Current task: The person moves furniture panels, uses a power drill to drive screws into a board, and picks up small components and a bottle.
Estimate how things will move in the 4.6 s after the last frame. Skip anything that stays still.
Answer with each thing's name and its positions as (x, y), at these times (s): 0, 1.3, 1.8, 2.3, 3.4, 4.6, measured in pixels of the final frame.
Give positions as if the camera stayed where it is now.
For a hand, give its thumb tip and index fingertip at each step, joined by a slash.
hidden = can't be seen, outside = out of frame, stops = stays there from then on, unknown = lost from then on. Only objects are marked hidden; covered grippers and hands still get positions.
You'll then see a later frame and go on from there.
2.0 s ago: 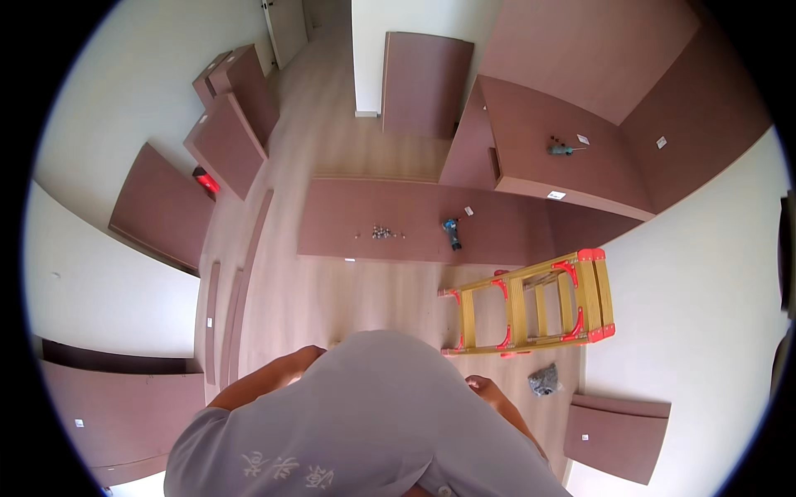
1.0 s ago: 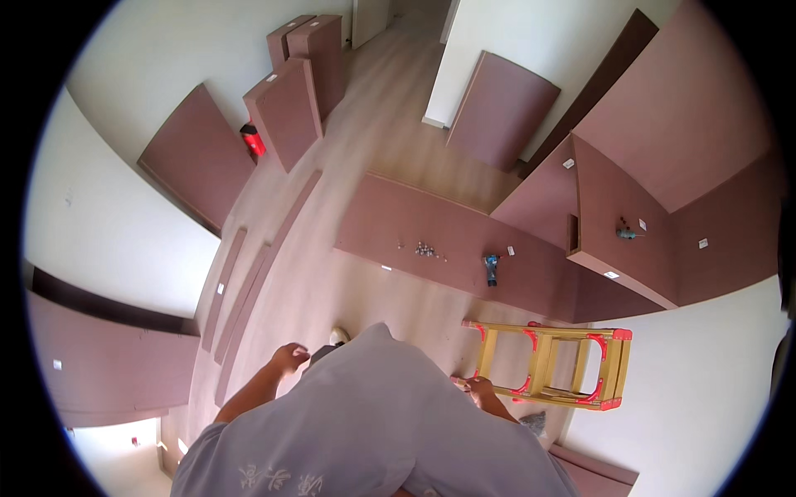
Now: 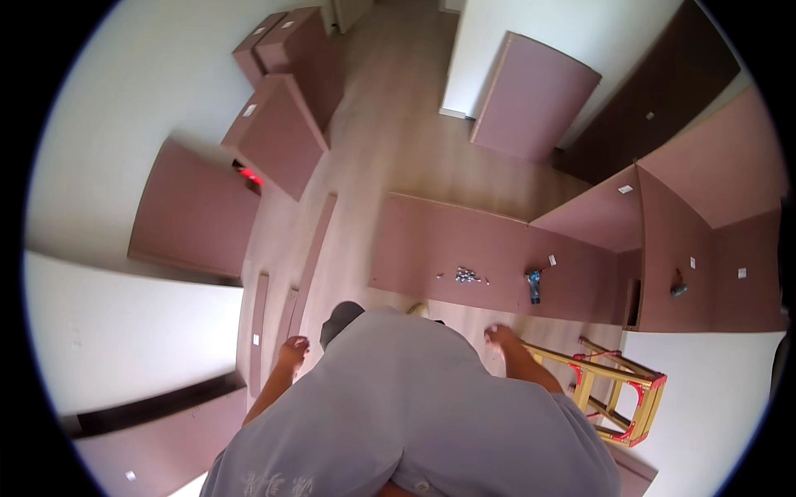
pink-brown panel with white label: hidden hidden hidden hidden (544, 61) (548, 90)
plain pink-brown panel: (532, 99) (532, 99) (532, 99) (528, 102) (535, 114) (534, 133)
left hand: (306, 342)/(308, 343) (340, 142)/(338, 148) (398, 82)/(398, 83) (427, 59)/(425, 64) (516, 53)/(519, 49) (540, 84)/(535, 81)
right hand: (484, 332)/(483, 339) (473, 213)/(474, 219) (513, 78)/(516, 79) (530, 70)/(533, 64) (539, 82)/(539, 70) (552, 105)/(549, 96)

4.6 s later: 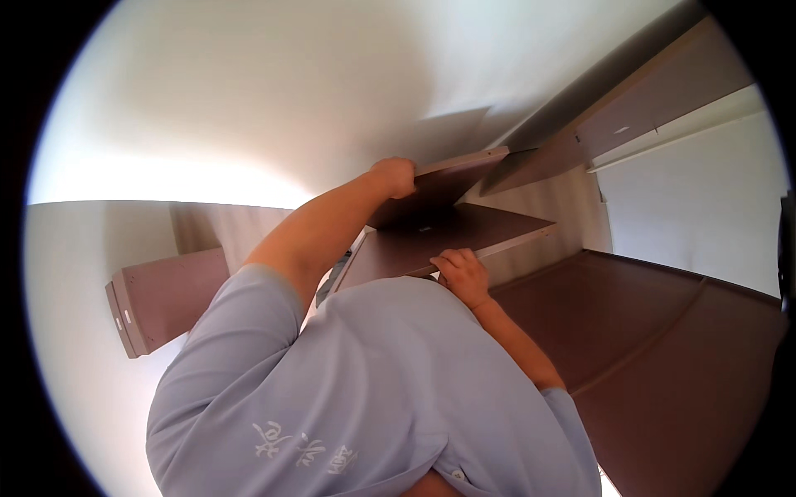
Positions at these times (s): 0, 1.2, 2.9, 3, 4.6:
pink-brown panel with white label: (435, 189) (276, 250) (279, 277) (279, 276) (312, 288)
plain pink-brown panel: (442, 244) (425, 218) (405, 171) (406, 170) (410, 229)
left hand: (415, 190)/(406, 178) (237, 291)/(231, 283) (221, 349)/(214, 343) (221, 348)/(214, 343) (236, 289)/(234, 273)
right hand: (445, 274)/(435, 262) (426, 226)/(423, 209) (399, 167)/(406, 129) (400, 167)/(406, 129) (374, 365)/(378, 362)

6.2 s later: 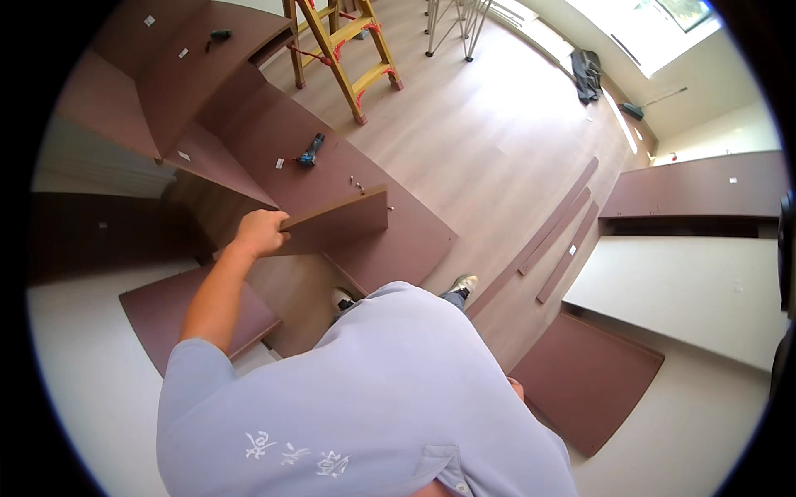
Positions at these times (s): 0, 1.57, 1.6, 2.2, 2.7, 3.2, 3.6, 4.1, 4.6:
pink-brown panel with white label: (333, 224) (385, 298) (390, 296) (422, 238) (397, 212) (407, 237) (397, 241) (388, 237) (381, 232)
left hand: (287, 236)/(285, 225) (400, 328)/(397, 347) (406, 325)/(404, 345) (440, 253)/(444, 269) (426, 230)/(429, 243) (463, 287)/(468, 296) (455, 292)/(461, 297) (452, 288)/(456, 297) (427, 229)/(421, 235)
right hand: (500, 377)/(499, 374) (469, 84)/(466, 88) (462, 83)/(460, 87) (422, 46)/(420, 50) (399, 53)/(398, 57) (399, 90)/(396, 91) (340, 150)/(336, 151) (324, 151)/(319, 155) (323, 176)/(316, 179)

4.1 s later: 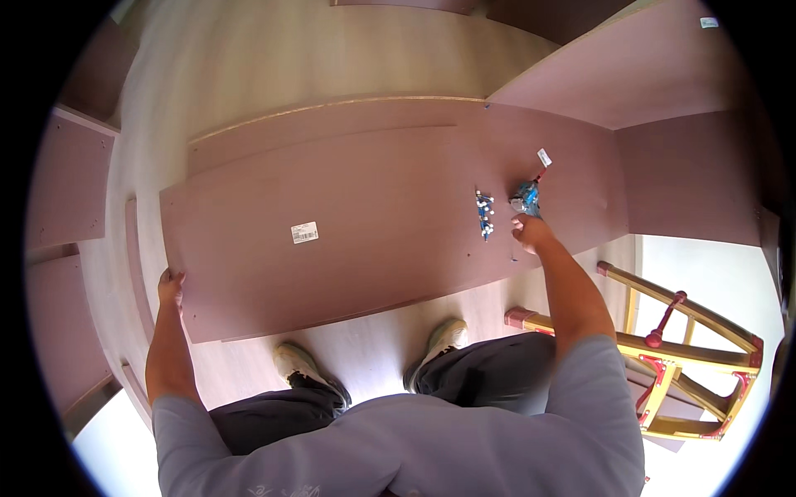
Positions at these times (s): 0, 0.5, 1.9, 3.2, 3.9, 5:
blue cordless drill with red bit: (527, 199) (527, 199) (522, 197) (516, 265) (510, 262) (490, 265)
left hand: (180, 272)/(171, 266) (266, 310)/(264, 292) (345, 267)/(348, 267) (410, 254)/(397, 245) (405, 242)/(397, 242) (401, 243)/(401, 239)
right hand: (514, 233)/(513, 221) (475, 204)/(479, 192) (516, 215)/(529, 197) (517, 283)/(510, 273) (511, 280)/(512, 276) (489, 292)/(484, 277)

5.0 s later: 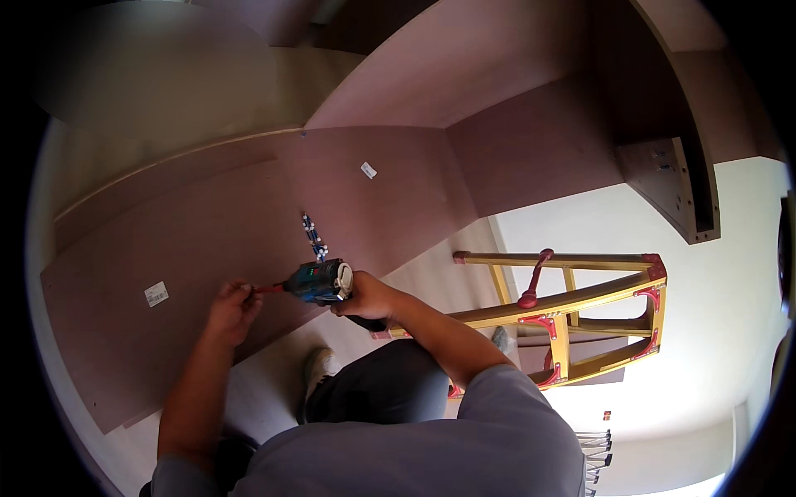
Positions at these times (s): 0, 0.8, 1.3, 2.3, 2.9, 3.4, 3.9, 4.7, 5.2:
blue cordless drill with red bit: (321, 283) (327, 280) (317, 177) (295, 156) (209, 257) (150, 263) hidden hidden (139, 240)
small blue connector screw: (254, 290) (267, 283) (273, 175) stops
small blue connector screw: hidden (271, 301) hidden hidden (165, 272) (128, 281) (48, 290) stops
left hand: (244, 286)/(244, 283) (266, 285)/(269, 279) (189, 281)/(195, 285) (192, 274)/(197, 281) (151, 271)/(161, 268) (137, 299)/(130, 290) (151, 325)/(136, 302) (153, 327)/(138, 304) (148, 336)/(130, 311)
right hand: (335, 311)/(326, 299) (340, 304)/(325, 288) (314, 188)/(312, 187) (302, 171)/(304, 170) (231, 278)/(221, 269) (171, 276)/(169, 270) (55, 264)/(58, 260) (48, 268)/(53, 259) (174, 261)/(162, 229)

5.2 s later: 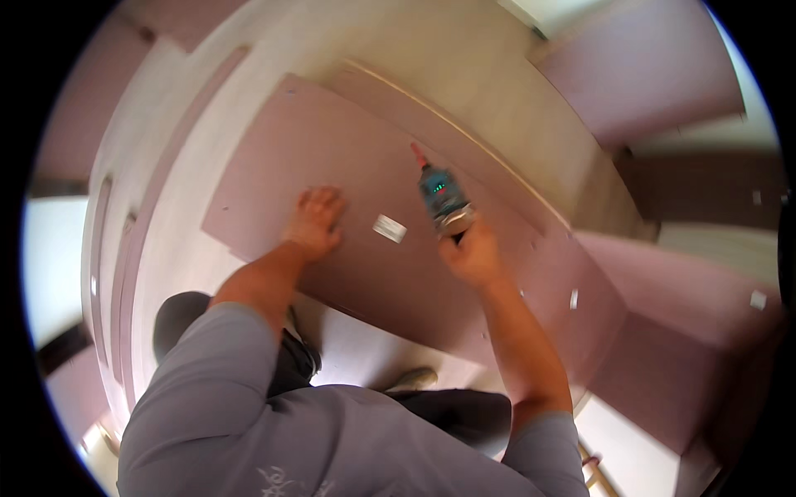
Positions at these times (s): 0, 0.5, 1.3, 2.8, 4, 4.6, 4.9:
pink-brown panel with white label: (371, 214) (371, 214) (371, 214) (371, 214) (395, 204) (377, 200) (387, 196)
blue cordless drill with red bit: (444, 201) (439, 304) (443, 308) (317, 263) (237, 194) (222, 202) (403, 269)
small blue connector screw: hidden hidden (508, 309) (258, 226) (213, 214) (203, 219) hidden
left hand: (336, 230)/(343, 199) (340, 206)/(323, 177) (457, 254)/(451, 246) (262, 209)/(269, 205) (233, 211)/(238, 210) (227, 210)/(233, 210) (229, 206)/(231, 208)
right hand: (443, 238)/(455, 206) (441, 316)/(449, 290) (507, 313)/(509, 309) (319, 306)/(306, 270) (237, 216)/(253, 208) (227, 225)/(239, 215) (411, 300)/(413, 261)

